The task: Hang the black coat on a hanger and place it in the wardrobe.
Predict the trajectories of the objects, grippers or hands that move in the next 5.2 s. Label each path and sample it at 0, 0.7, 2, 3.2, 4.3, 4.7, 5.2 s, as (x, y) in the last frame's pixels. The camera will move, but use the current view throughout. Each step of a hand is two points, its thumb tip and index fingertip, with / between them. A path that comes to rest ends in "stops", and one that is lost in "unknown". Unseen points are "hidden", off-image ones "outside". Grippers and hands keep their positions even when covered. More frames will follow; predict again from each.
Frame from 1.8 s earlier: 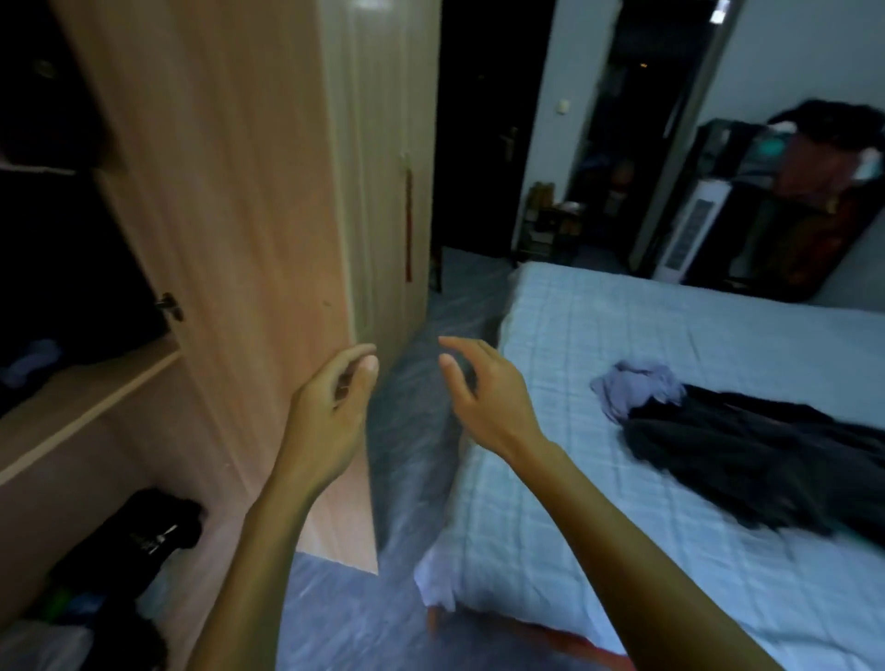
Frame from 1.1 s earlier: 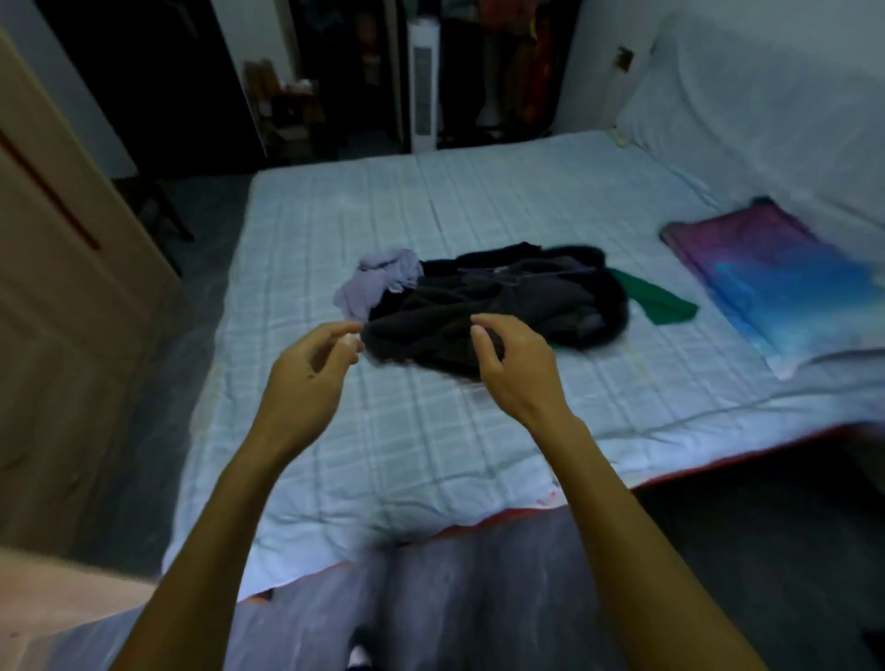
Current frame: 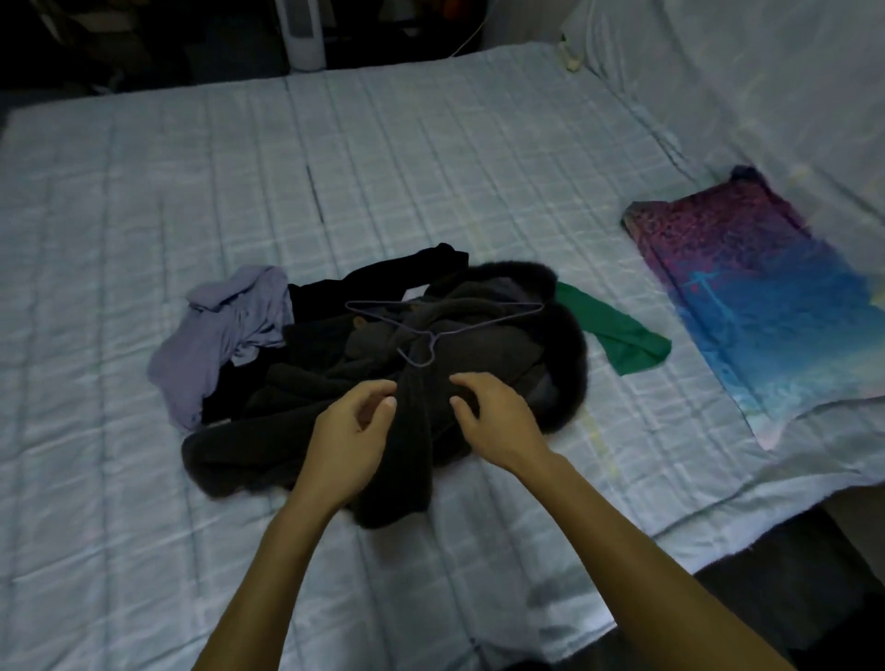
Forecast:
black fur-collared coat: (408, 380) (408, 380) (408, 380) (363, 395) (318, 172) (486, 191) (350, 219)
purple hanger: (440, 321) (459, 334) (535, 288) (503, 353) (570, 156) (637, 108) (551, 98)
left hand: (391, 398)/(399, 383) (435, 317)/(439, 310) (379, 331)/(376, 324) (383, 390)/(367, 380) unknown
right hand: (453, 397)/(454, 373) (437, 342)/(433, 322) (574, 285)/(562, 289) (533, 328)/(521, 329) (734, 28)/(669, 48) outside outside/(814, 16)

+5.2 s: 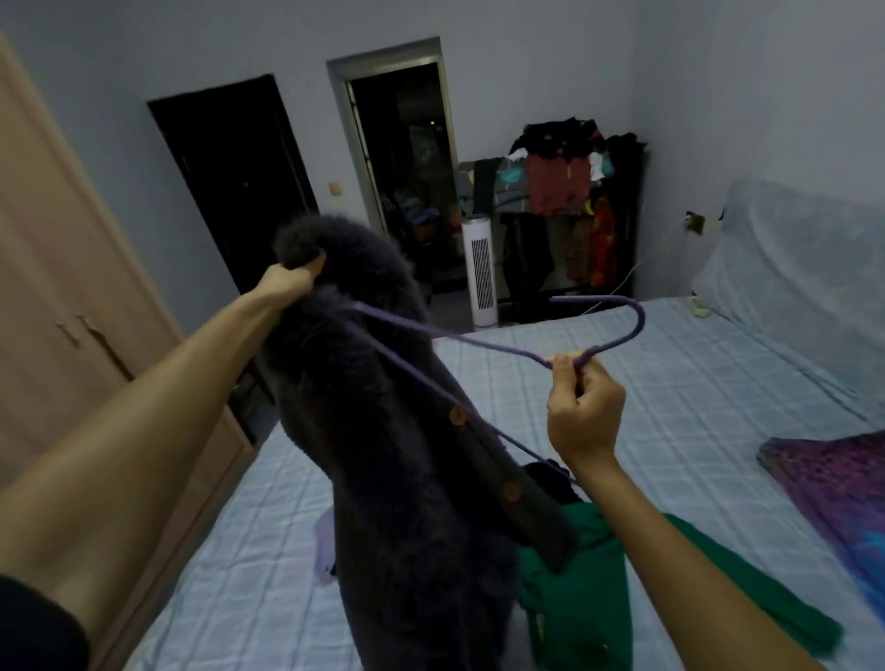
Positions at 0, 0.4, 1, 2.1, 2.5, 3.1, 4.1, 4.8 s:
black fur-collared coat: (388, 434) (359, 439) (369, 451) (437, 466) (417, 478) (366, 480) (382, 493) (352, 499)
purple hanger: (512, 380) (502, 377) (456, 365) (544, 372) (536, 387) (469, 394) (449, 365) (378, 380)
right hand: (563, 354)/(546, 370) (534, 341)/(529, 364) (410, 327)/(409, 332) (488, 321)/(495, 338) (504, 330)/(510, 343) (479, 350)/(481, 362) (463, 444)/(460, 437) (511, 425)/(517, 422)

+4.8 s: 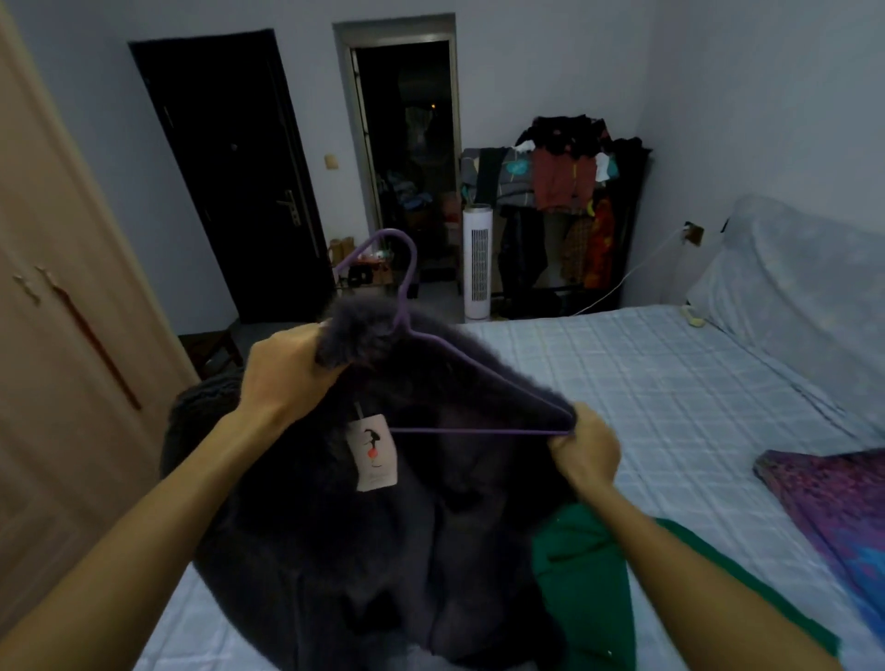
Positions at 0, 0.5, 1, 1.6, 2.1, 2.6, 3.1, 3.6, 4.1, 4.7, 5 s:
black fur-collared coat: (387, 498) (443, 461) (460, 435) (467, 406) (480, 390) (400, 408) (153, 502) outside hidden hidden hidden
purple hanger: (429, 367) (426, 350) (414, 218) (430, 133) (435, 157) (256, 161) hidden hidden hidden hidden hidden
left hand: (354, 347)/(333, 345) (335, 346)/(340, 321) (369, 288)/(365, 308) (432, 270)/(416, 230) (374, 250)/(360, 277) (253, 261)/(237, 239) outside unknown
right hand: (554, 424)/(559, 422) (595, 256)/(599, 267) (538, 284)/(549, 242) (567, 254)/(570, 268) (548, 242)/(548, 236) (420, 251)/(434, 269) outside unknown

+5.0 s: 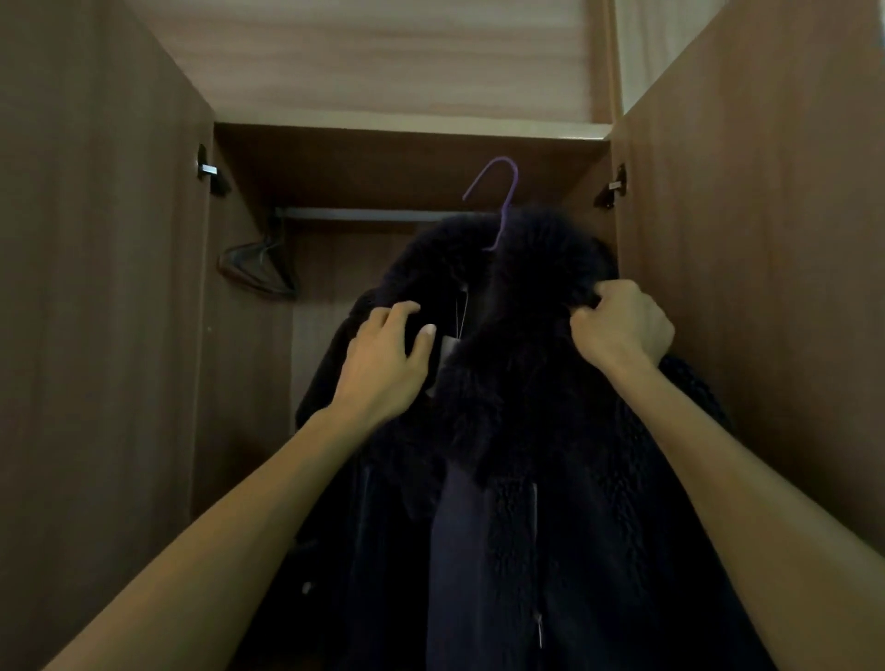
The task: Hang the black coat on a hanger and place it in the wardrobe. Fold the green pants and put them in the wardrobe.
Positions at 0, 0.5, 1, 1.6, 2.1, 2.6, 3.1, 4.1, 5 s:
black fur-collared coat: (498, 457) (503, 370) (495, 330) (509, 320) (515, 331) (521, 381) (521, 381) (521, 381) hidden
purple hanger: (503, 221) (468, 205) (468, 225) (473, 229) (461, 239) (459, 245) hidden hidden hidden
left hand: (431, 325)/(419, 302) (402, 289)/(405, 276) (418, 300)/(417, 294) (436, 307)/(436, 308) (431, 320)/(432, 322) (410, 340)/(412, 330) (414, 428)/(413, 417) outside unknown
right hand: (582, 302)/(587, 291) (516, 246)/(530, 232) (504, 252)/(509, 257) (507, 254)/(509, 260) (498, 265)/(498, 270) (440, 318)/(438, 304) (445, 404)/(442, 387) outside unknown

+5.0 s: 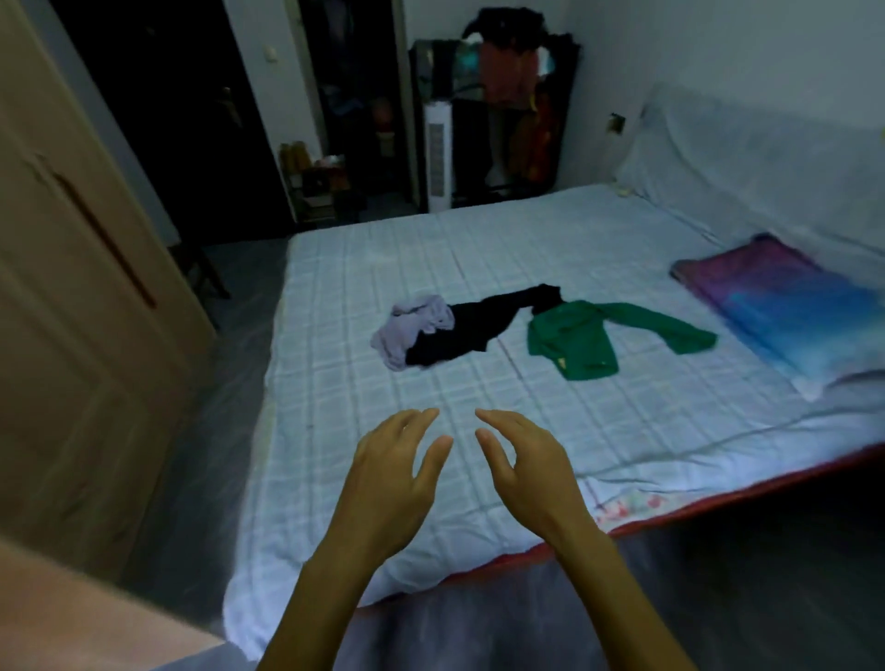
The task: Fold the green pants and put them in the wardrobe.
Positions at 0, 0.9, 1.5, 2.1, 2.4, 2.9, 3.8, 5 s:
green pants: (588, 332) (588, 332) (588, 332) (588, 332) (582, 330) (592, 285) (540, 193) (545, 213)
left hand: (447, 435)/(438, 411) (555, 287)/(546, 291) (603, 303)/(593, 303) (580, 359)/(573, 362) (567, 360)/(562, 360) (577, 269)/(566, 253) (501, 116)/(511, 101) (502, 98)/(496, 120)
right hand: (480, 430)/(474, 416) (575, 285)/(569, 290) (618, 313)/(611, 312) (562, 356)/(571, 348) (576, 350)/(575, 349) (585, 245)/(582, 252) (631, 95)/(615, 102) (605, 106)/(606, 126)

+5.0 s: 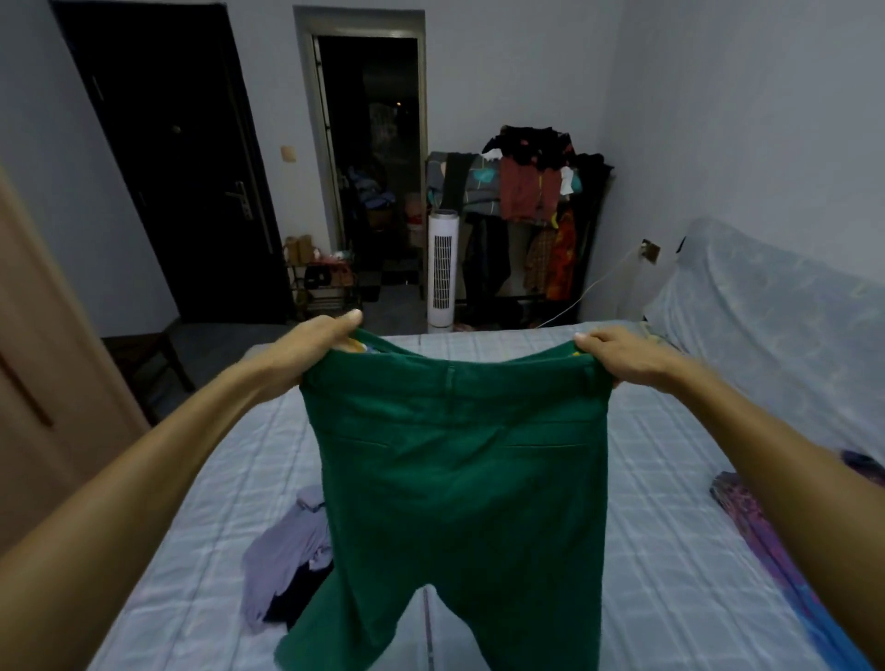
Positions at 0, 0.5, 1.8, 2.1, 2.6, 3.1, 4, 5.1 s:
green pants: (456, 498) (475, 366) outside outside outside outside outside (421, 639)
left hand: (366, 318)/(363, 346) (366, 259)/(376, 254) outside outside outside outside outside (401, 550)/(410, 546)
right hand: (574, 333)/(576, 366) (612, 225)/(617, 274) outside outside outside outside outside (453, 524)/(455, 531)

